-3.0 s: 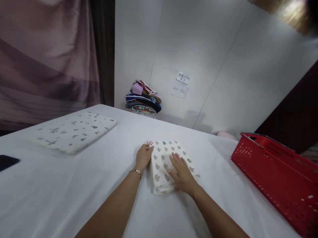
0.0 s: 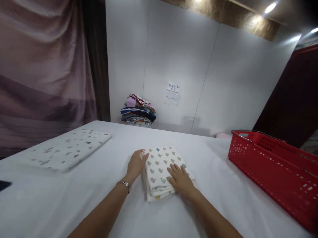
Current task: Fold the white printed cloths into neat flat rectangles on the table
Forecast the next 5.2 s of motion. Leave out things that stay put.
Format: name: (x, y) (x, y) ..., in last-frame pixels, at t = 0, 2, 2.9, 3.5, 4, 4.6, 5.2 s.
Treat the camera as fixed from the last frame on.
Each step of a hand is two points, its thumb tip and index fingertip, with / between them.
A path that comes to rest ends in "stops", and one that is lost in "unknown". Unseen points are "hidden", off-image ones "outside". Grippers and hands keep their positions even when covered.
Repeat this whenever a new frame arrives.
folded white cloth with mushroom print: (165, 169) (177, 176) (179, 173) (178, 174) (179, 175) (179, 174) (177, 177)
left hand: (148, 155)/(145, 153) (164, 190)/(161, 188) (148, 165)/(151, 162) (148, 169)/(149, 168) (152, 177)/(154, 177) (156, 173)/(157, 172) (169, 185)/(162, 194)

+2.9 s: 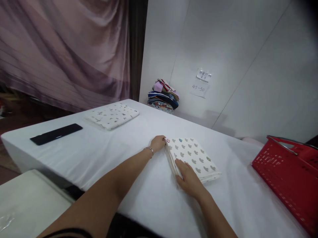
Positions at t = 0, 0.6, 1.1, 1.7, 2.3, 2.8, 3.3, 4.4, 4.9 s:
left hand: (164, 143)/(167, 141) (164, 146)/(165, 146) (166, 153)/(168, 154) (170, 151)/(171, 150) (180, 163)/(173, 167) (178, 163)/(174, 166) (178, 162)/(173, 166) (173, 158)/(172, 164) (169, 152)/(171, 155)
right hand: (178, 176)/(174, 160) (177, 177)/(175, 161) (184, 174)/(177, 162) (185, 174)/(178, 162) (181, 173)/(179, 158) (180, 168)/(178, 161) (179, 170)/(176, 163) (179, 174)/(175, 169) (176, 175)/(173, 164)

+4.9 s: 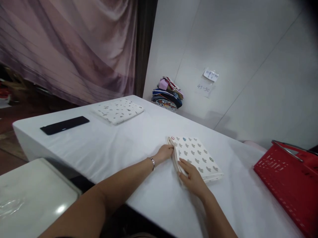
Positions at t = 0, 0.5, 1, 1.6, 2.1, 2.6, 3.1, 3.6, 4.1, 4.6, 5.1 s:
folded white cloth with mushroom print: (193, 157) (191, 159) (191, 159) (192, 160) (191, 159) (192, 160) (191, 158) (189, 157) (190, 157) (186, 158) (185, 158)
left hand: (173, 150)/(175, 154) (170, 148)/(172, 149) (171, 153)/(176, 154) (169, 153)/(175, 154) (168, 150)/(171, 153) (163, 141)/(166, 136) (167, 143)/(168, 137) (168, 142)/(169, 134) (169, 139)/(172, 136) (168, 135)/(170, 133) (178, 157)/(180, 151)
right hand: (179, 173)/(177, 162) (186, 165)/(183, 160) (189, 160)/(187, 158) (178, 138)/(177, 132) unknown

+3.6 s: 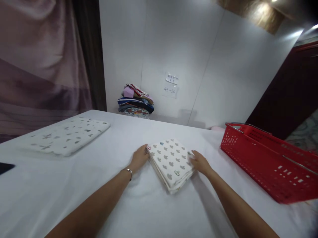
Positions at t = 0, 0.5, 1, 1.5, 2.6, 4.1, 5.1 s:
left hand: (147, 154)/(147, 145) (147, 150)/(150, 145) (145, 146)/(147, 143) (161, 166)/(161, 158) (156, 155)/(152, 147) (150, 146)/(147, 146) (164, 164)/(164, 155)
right hand: (188, 159)/(189, 151) (191, 159)/(191, 159) (189, 167)/(188, 163) (180, 166)/(178, 157) (155, 150)/(155, 144) (186, 165)/(189, 158) (174, 170)/(174, 160)

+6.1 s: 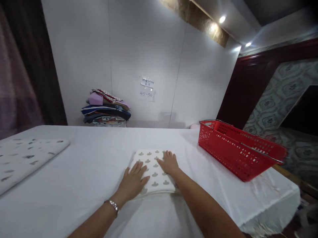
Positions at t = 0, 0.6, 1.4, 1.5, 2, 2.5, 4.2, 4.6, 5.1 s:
folded white cloth with mushroom print: (156, 171) (156, 171) (156, 171) (156, 171) (156, 171) (156, 171) (156, 171) (155, 171) (144, 171)
left hand: (147, 176)/(146, 166) (146, 177)/(146, 168) (149, 161)/(147, 153) (148, 161)/(147, 154) (148, 162)/(147, 154) (148, 163)/(147, 155) (144, 173)/(144, 165) (137, 172)/(133, 168) (130, 159)/(128, 154)

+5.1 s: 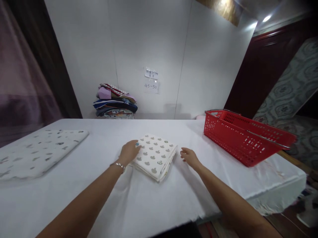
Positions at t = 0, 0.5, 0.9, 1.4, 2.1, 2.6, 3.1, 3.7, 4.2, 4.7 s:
left hand: (140, 146)/(138, 142) (162, 178)/(162, 166) (160, 179)/(159, 168) (160, 173)/(161, 176) (163, 182)/(161, 181) (155, 174)/(158, 169) (142, 152)/(141, 147) (140, 153)/(138, 147) (139, 154)/(137, 148) (140, 154)/(139, 150)
right hand: (179, 154)/(179, 148) (173, 144)/(174, 146) (174, 146)/(174, 146) (175, 146)/(174, 147) (161, 157)/(160, 150) (148, 165)/(145, 157) (145, 165)/(144, 155) (160, 146)/(162, 140) (157, 140)/(160, 141) (161, 143)/(164, 144)

